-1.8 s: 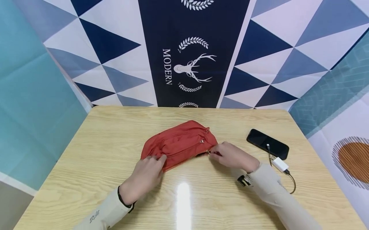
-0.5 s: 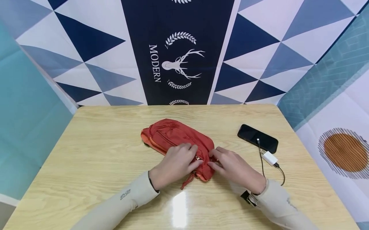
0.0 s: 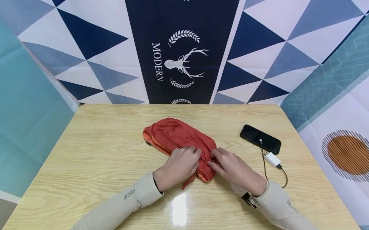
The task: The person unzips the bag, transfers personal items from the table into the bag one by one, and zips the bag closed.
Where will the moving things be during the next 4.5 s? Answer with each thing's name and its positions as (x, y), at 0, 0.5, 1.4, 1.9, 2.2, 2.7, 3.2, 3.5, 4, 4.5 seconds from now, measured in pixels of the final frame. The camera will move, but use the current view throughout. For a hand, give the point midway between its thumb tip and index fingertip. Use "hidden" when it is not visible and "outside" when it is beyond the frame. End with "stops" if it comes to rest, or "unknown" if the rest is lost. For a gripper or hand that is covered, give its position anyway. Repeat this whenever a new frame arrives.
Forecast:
red zippered waist bag: (181, 141) (183, 141) (182, 144) (181, 143) (181, 143) (182, 141) (182, 140) (184, 140) (186, 147) (186, 150)
left hand: (202, 159) (203, 162) (204, 168) (202, 167) (200, 165) (198, 163) (193, 161) (191, 160) (183, 159) (175, 157)
right hand: (216, 160) (215, 165) (220, 164) (220, 165) (221, 164) (222, 163) (222, 162) (224, 161) (225, 160) (227, 157)

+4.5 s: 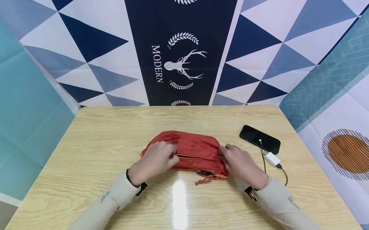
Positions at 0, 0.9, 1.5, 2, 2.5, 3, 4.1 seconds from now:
left hand: (175, 157) (164, 153) (162, 150) (180, 148) (181, 145) (178, 143) (174, 144)
right hand: (227, 157) (228, 157) (229, 156) (228, 155) (224, 149) (205, 168) (221, 148)

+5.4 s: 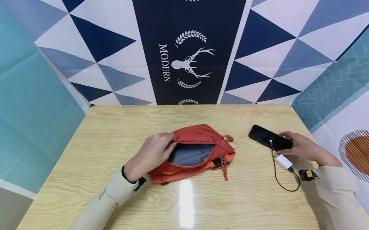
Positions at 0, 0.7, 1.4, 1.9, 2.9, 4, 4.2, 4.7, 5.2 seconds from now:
red zippered waist bag: (193, 153) (192, 153) (193, 153) (192, 153) (192, 153) (191, 153) (188, 152) (186, 152) (189, 143)
black smartphone: (270, 139) (269, 138) (272, 131) (266, 127) (249, 130) (224, 154) (218, 159) (212, 159) (199, 160)
right hand: (284, 143) (282, 143) (282, 137) (278, 133) (261, 137) (240, 160) (233, 165) (225, 163) (211, 169)

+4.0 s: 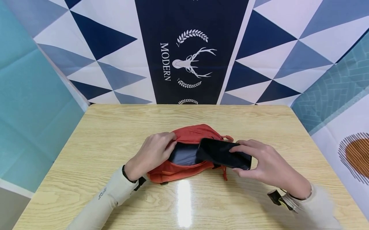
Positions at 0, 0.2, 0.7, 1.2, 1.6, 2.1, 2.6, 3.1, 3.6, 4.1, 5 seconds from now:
red zippered waist bag: (190, 153) (188, 152) (185, 152) (189, 142) (190, 143) (190, 142) (191, 142) (191, 142) (191, 145) (191, 151) (191, 154)
black smartphone: (224, 154) (218, 159) (211, 159) (199, 160) (191, 158) (188, 156) (191, 155) (190, 154) (189, 151) hidden hidden
right hand: (240, 161) (233, 166) (225, 164) (210, 169) (200, 165) (203, 163) (207, 186) (207, 182) (203, 167) (199, 170) (230, 164)

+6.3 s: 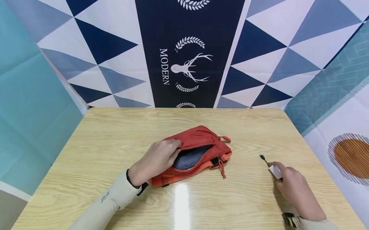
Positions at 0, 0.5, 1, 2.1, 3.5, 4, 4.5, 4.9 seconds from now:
red zippered waist bag: (191, 155) (190, 156) (191, 155) (188, 154) (189, 147) stops
white charger with black cable: (276, 172) (272, 172) (256, 172) (222, 157) (186, 158) (187, 158) (187, 158) (185, 155)
right hand: (282, 172) (275, 172) (260, 173) (227, 158) (202, 165) (213, 173) (204, 165) (202, 161)

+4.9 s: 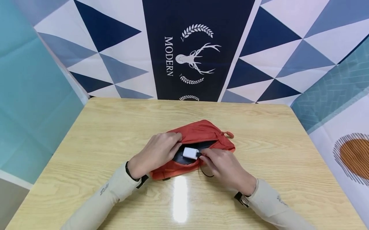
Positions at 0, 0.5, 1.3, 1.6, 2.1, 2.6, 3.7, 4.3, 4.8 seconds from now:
left hand: (185, 146) (185, 145) (186, 146) (185, 145) (186, 146) (186, 146) (171, 160) (164, 162) (164, 164)
right hand: (206, 157) (211, 155) (209, 159) (209, 159) (210, 167) (208, 163) (203, 167) (174, 162) (175, 160)

